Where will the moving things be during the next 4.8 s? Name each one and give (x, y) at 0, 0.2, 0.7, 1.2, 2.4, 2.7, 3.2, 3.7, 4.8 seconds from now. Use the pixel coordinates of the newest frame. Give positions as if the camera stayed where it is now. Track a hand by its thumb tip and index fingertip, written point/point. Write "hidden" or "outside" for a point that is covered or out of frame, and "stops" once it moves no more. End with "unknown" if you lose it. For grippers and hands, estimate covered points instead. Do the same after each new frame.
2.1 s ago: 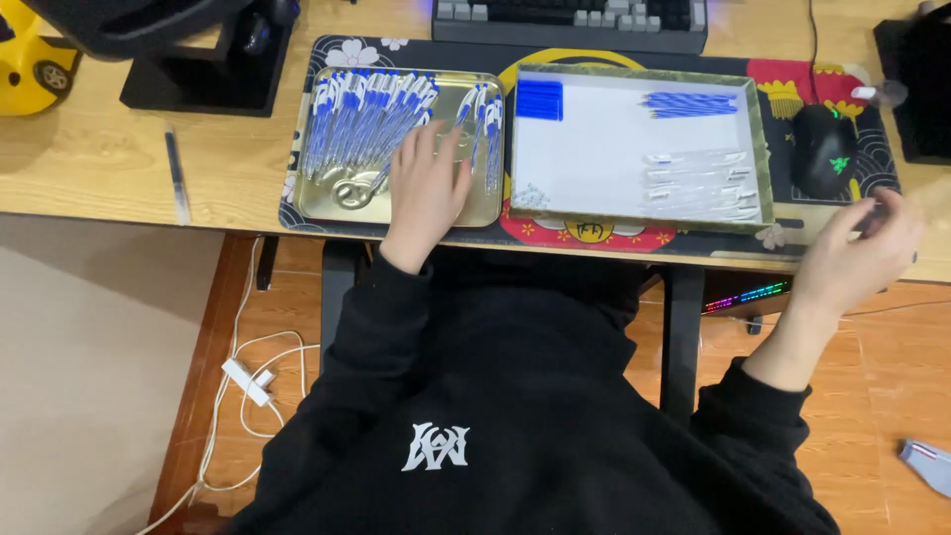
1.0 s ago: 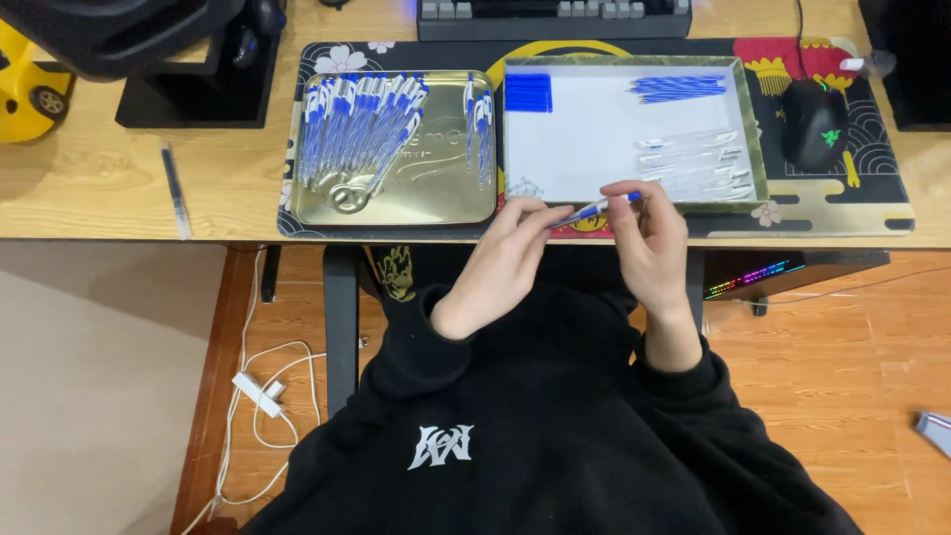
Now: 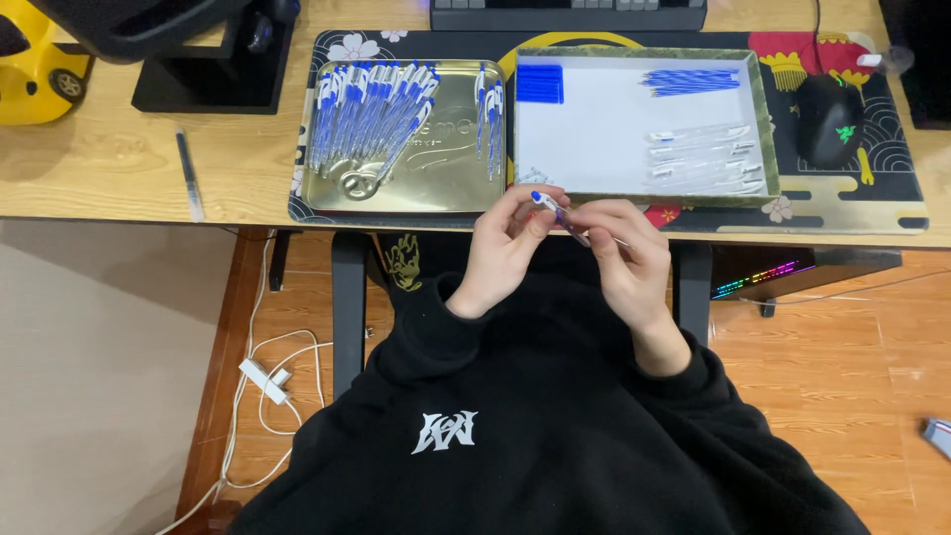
clear pen with white clip: (560, 217) (559, 210) (564, 217) (559, 219) (554, 237) (563, 240) hidden hidden (506, 234)
blue pen plunger: hidden hidden hidden hidden hidden (608, 229) (599, 151) (537, 94) (533, 81)
left hand: (553, 210)/(562, 190) (554, 214)/(558, 180) (556, 214)/(561, 188) (554, 213)/(559, 192) (583, 238)/(584, 210) (584, 240)/(594, 227) (474, 169)/(490, 151) (487, 174)/(504, 156) (494, 180)/(506, 175)
right hand: (590, 225)/(569, 217) (585, 225)/(564, 219) (581, 214)/(569, 212) (583, 214)/(570, 210) (584, 220)/(587, 215) (622, 210)/(623, 215) (610, 153)/(609, 143) (557, 90)/(558, 87) (518, 79)/(516, 81)

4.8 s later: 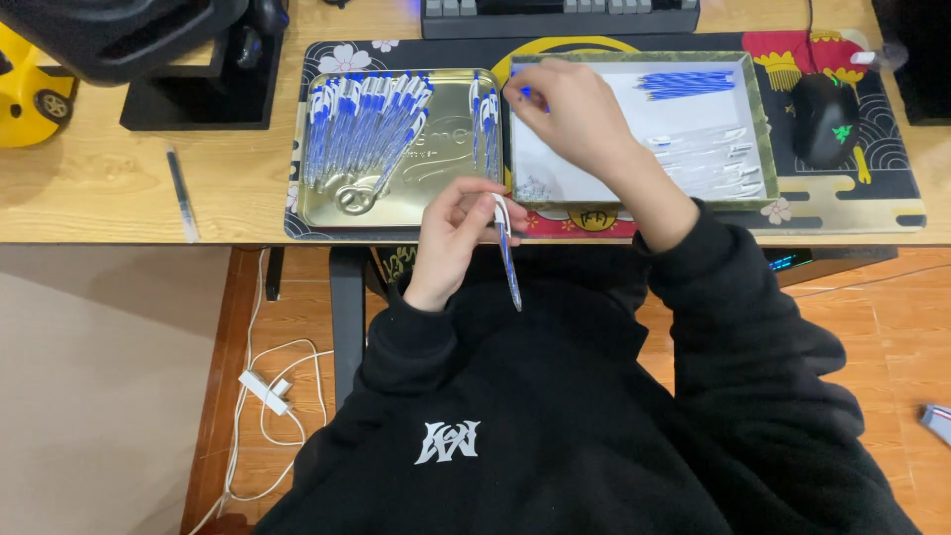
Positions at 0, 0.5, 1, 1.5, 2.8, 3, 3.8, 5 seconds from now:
clear pen with white clip: (507, 253) (537, 201) (539, 133) (660, 51) (522, 154) (523, 154) (666, 63) (716, 159)
blue pen plunger: (529, 95) (536, 116) hidden hidden hidden hidden hidden hidden
thin blue ink refill: hidden hidden hidden (544, 168) (482, 131) (477, 130) (678, 82) (704, 109)
left hand: (493, 200)/(505, 193) (473, 181)/(484, 172) (526, 202)/(526, 183) (518, 201)/(519, 185) (472, 178)/(472, 165) (471, 178)/(472, 164) (509, 193)/(515, 172) (517, 199)/(532, 186)
right hand: (513, 93)/(511, 95) (513, 212)/(506, 168) (522, 167)/(519, 153) (686, 26)/(663, 14) (520, 197)/(524, 193) (523, 193)/(521, 188) (681, 89)/(689, 75) (729, 182)/(723, 164)

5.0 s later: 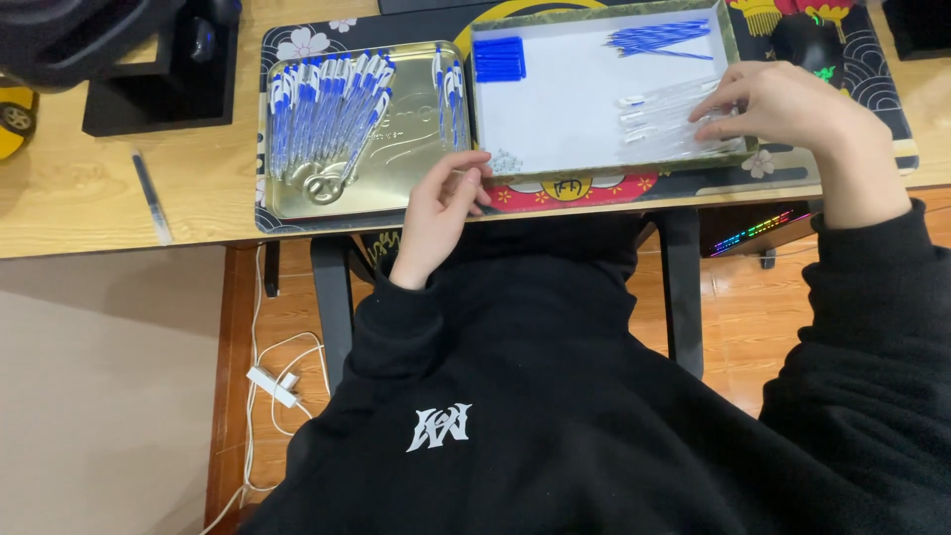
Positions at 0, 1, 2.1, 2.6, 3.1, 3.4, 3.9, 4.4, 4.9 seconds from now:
clear pen with white clip: (367, 137) (367, 137) (393, 127) (406, 225) (458, 229) (462, 236) (468, 250) (480, 245) (470, 237)
left hand: (475, 173)/(490, 158) (374, 133)/(370, 116) (409, 128)/(397, 121) (477, 206)/(476, 176) (511, 224)/(492, 184) (514, 224)/(500, 194) (515, 232)/(505, 215) (522, 234)/(516, 204) (516, 228)/(508, 202)
right hand: (702, 137)/(697, 119) (734, 84)/(723, 88) (697, 63)/(666, 78) (580, 194)/(560, 198) (547, 228)/(527, 220) (539, 235)/(522, 225) (537, 244)/(519, 236) (550, 235)/(531, 229) (544, 240)/(525, 232)

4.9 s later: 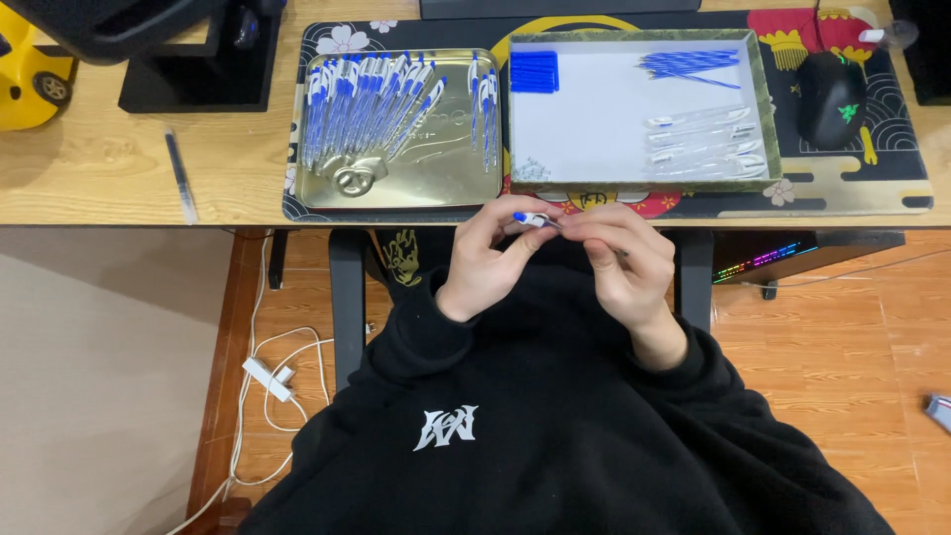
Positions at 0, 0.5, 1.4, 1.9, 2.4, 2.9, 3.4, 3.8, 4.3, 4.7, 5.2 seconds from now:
clear pen with white clip: (541, 221) (552, 227) (557, 242) (560, 227) (555, 235) (557, 226) (524, 198) (524, 153) (556, 83) (680, 63) (613, 69)
blue pen plunger: hidden hidden (609, 231) (580, 65) (528, 84) (531, 82) hidden hidden hidden hidden hidden
thin blue ink refill: hidden hidden hidden hidden hidden hidden hidden hidden (517, 157) (534, 126) (510, 119)
left hand: (552, 228)/(547, 202) (562, 233)/(559, 210) (574, 244)/(591, 232) (561, 231)/(578, 234) (565, 238)/(581, 238) (552, 219)/(579, 208) (470, 165)/(474, 155) (500, 170)/(509, 149) (513, 178)/(522, 163) (513, 178)/(521, 161) (497, 169)/(502, 151)
right hand: (587, 239)/(565, 232) (608, 228)/(580, 227) (625, 226)/(612, 224) (579, 63)/(573, 60) (528, 69)/(530, 67) (529, 59)/(535, 59) (511, 211)/(504, 173) (522, 154)/(505, 140) (547, 92)/(540, 90) (643, 59)/(625, 26) (575, 91)/(581, 95)

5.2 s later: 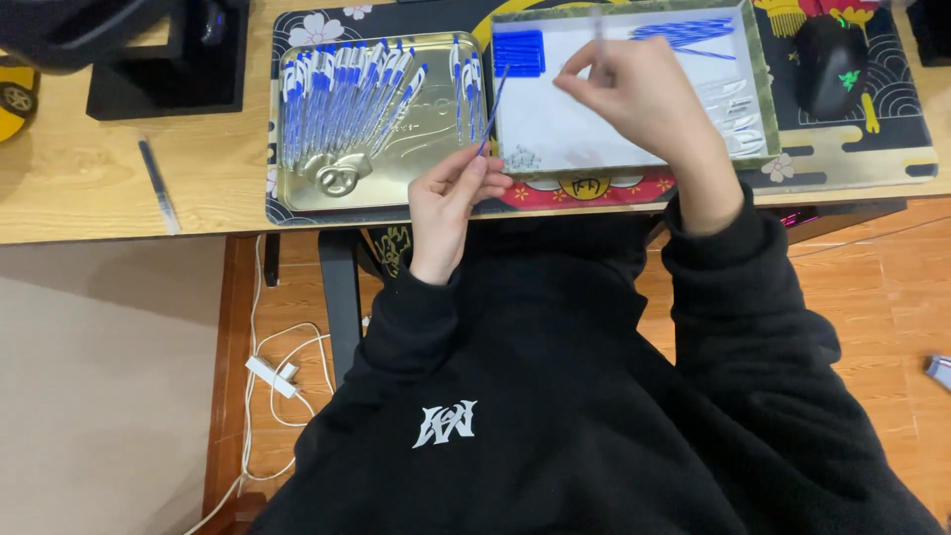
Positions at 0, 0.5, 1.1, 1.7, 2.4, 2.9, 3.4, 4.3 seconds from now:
clear pen with white clip: (600, 51) (521, 89) (536, 126) (673, 46) (699, 100) (692, 107) (685, 110) hidden
clear pen with white clip: (398, 111) (398, 111) (398, 111) (398, 111) (398, 111) (398, 111) (409, 99) (566, 246)
thin blue ink refill: (493, 110) (465, 107) (473, 126) (669, 65) (687, 52) stops
left hand: (483, 163)/(488, 144) (464, 157)/(470, 137) (502, 174)/(516, 164) (501, 173)/(524, 172) (458, 151)/(479, 148) (376, 112)/(378, 99) (401, 126)/(398, 119) (579, 252)/(589, 229)
right hand: (561, 77)/(568, 80) (511, 120)/(537, 138) (501, 162)/(498, 151) (703, 56)/(717, 56) (718, 100)/(717, 93) (717, 109)/(716, 98) (730, 81)/(714, 86) (700, 179)/(636, 184)

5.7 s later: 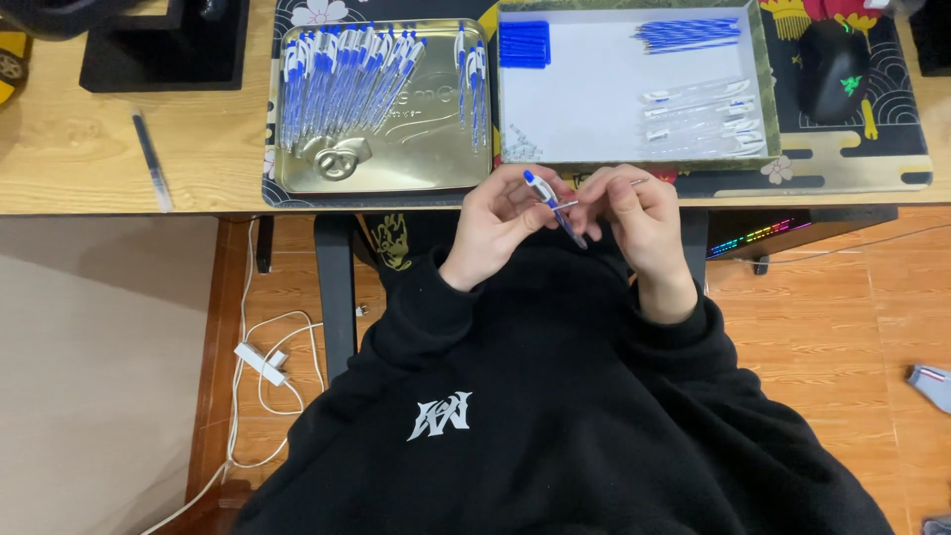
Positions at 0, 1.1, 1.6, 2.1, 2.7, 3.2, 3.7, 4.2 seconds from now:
clear pen with white clip: (554, 208) (543, 201) (551, 197) (550, 210) (442, 132) (431, 129) (433, 146) (430, 179)
blue pen plunger: hidden hidden hidden (603, 190) (570, 103) (554, 55) (522, 42) hidden
left hand: (554, 211)/(554, 171) (550, 199)/(550, 171) (563, 205)/(567, 168) (569, 214)/(583, 181) (452, 148)/(460, 120) (445, 143)/(453, 116) (460, 152)/(473, 125) (431, 144)/(438, 127)
right hand: (616, 181)/(584, 201) (579, 193)/(552, 197) (581, 188)/(564, 166) (611, 179)/(600, 180) (581, 106)/(574, 93) (561, 54)/(563, 56) (526, 49)/(532, 39) (513, 73)/(512, 71)

